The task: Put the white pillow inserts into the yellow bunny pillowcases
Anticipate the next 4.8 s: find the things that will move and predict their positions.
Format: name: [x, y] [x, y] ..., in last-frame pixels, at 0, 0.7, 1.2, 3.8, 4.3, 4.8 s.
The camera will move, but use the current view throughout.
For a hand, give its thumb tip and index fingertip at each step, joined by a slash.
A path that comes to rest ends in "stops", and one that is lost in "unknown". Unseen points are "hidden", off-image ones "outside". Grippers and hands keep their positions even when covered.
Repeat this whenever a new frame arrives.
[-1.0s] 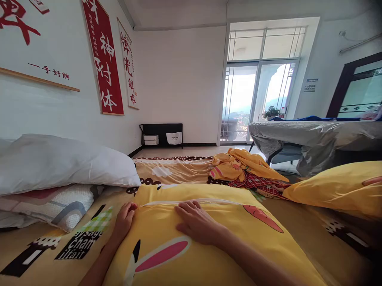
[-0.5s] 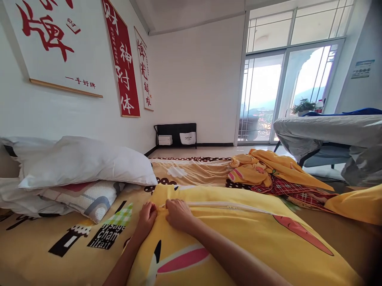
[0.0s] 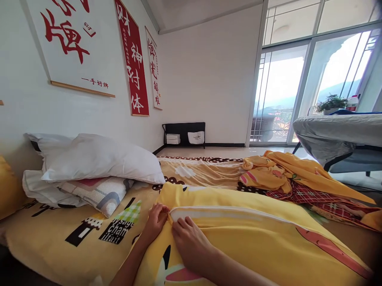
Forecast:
pillow in yellow bunny pillowcase: [242, 240] [245, 246] [243, 245] [238, 246] [238, 247] [241, 248]
right hand: [176, 243]/[174, 235] [176, 220]/[177, 217] [175, 229]/[172, 229] [172, 210]/[169, 212] [169, 212]/[167, 212] [171, 204]/[171, 204]

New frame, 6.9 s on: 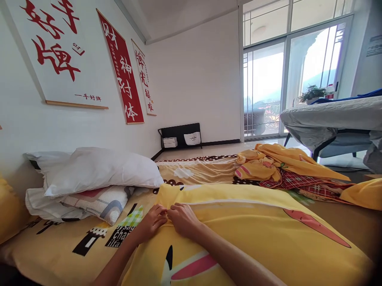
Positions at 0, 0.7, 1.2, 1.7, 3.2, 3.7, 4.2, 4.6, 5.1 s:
pillow in yellow bunny pillowcase: [236, 236] [235, 234] [237, 238] [236, 238] [234, 238] [233, 236] [230, 232] stops
left hand: [167, 218]/[169, 215] [166, 207]/[164, 214] [165, 208]/[164, 214] [168, 212]/[169, 216] [160, 215]/[159, 222] [168, 228]/[165, 230] [166, 224]/[165, 226] stops
right hand: [174, 219]/[170, 221] [170, 209]/[170, 212] [165, 210]/[167, 208] unknown

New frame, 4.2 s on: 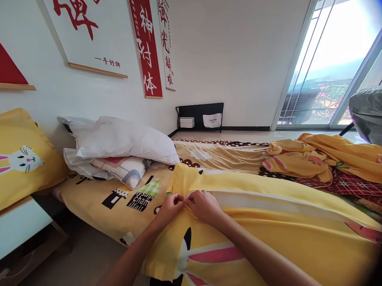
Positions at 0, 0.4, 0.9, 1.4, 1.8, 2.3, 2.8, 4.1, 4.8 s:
right hand: [188, 200]/[189, 208] [191, 201]/[188, 204] [188, 200]/[185, 201] [187, 198]/[186, 203] [187, 198]/[186, 202] [188, 199]/[187, 204] [189, 200]/[187, 202] [190, 200]/[188, 200] unknown

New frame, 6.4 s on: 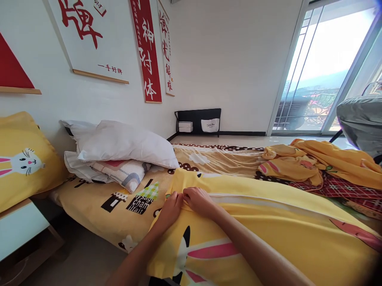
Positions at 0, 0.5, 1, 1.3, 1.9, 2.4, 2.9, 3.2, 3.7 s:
pillow in yellow bunny pillowcase: [257, 229] [255, 231] [253, 231] [254, 231] [252, 231] [255, 233] [251, 212] [255, 226] [250, 221]
left hand: [181, 194]/[181, 202] [182, 195]/[182, 197] [185, 193]/[182, 198] [184, 190]/[181, 198] [178, 189]/[175, 195] [179, 189]/[176, 195] [168, 168]/[167, 173] [179, 190]/[180, 186] [231, 202]/[235, 208]
right hand: [186, 196]/[187, 202] [186, 194]/[185, 197] [187, 193]/[186, 196] [186, 193]/[185, 197] [204, 193]/[200, 191] [248, 203]/[248, 207] [266, 188]/[270, 195] [254, 206]/[259, 213] [272, 209]/[273, 218]

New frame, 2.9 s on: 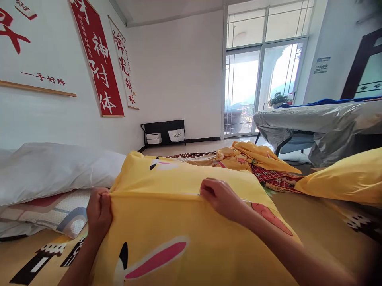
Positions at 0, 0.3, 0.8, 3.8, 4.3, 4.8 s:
pillow in yellow bunny pillowcase: [194, 221] [202, 231] [200, 228] [205, 173] [199, 202] [194, 227]
left hand: [111, 196]/[113, 200] [130, 216]/[132, 211] [184, 213]/[188, 218] [118, 175]/[123, 186] unknown
right hand: [204, 193]/[206, 199] [200, 212]/[203, 218] [213, 210]/[215, 219] [281, 168]/[278, 158] unknown

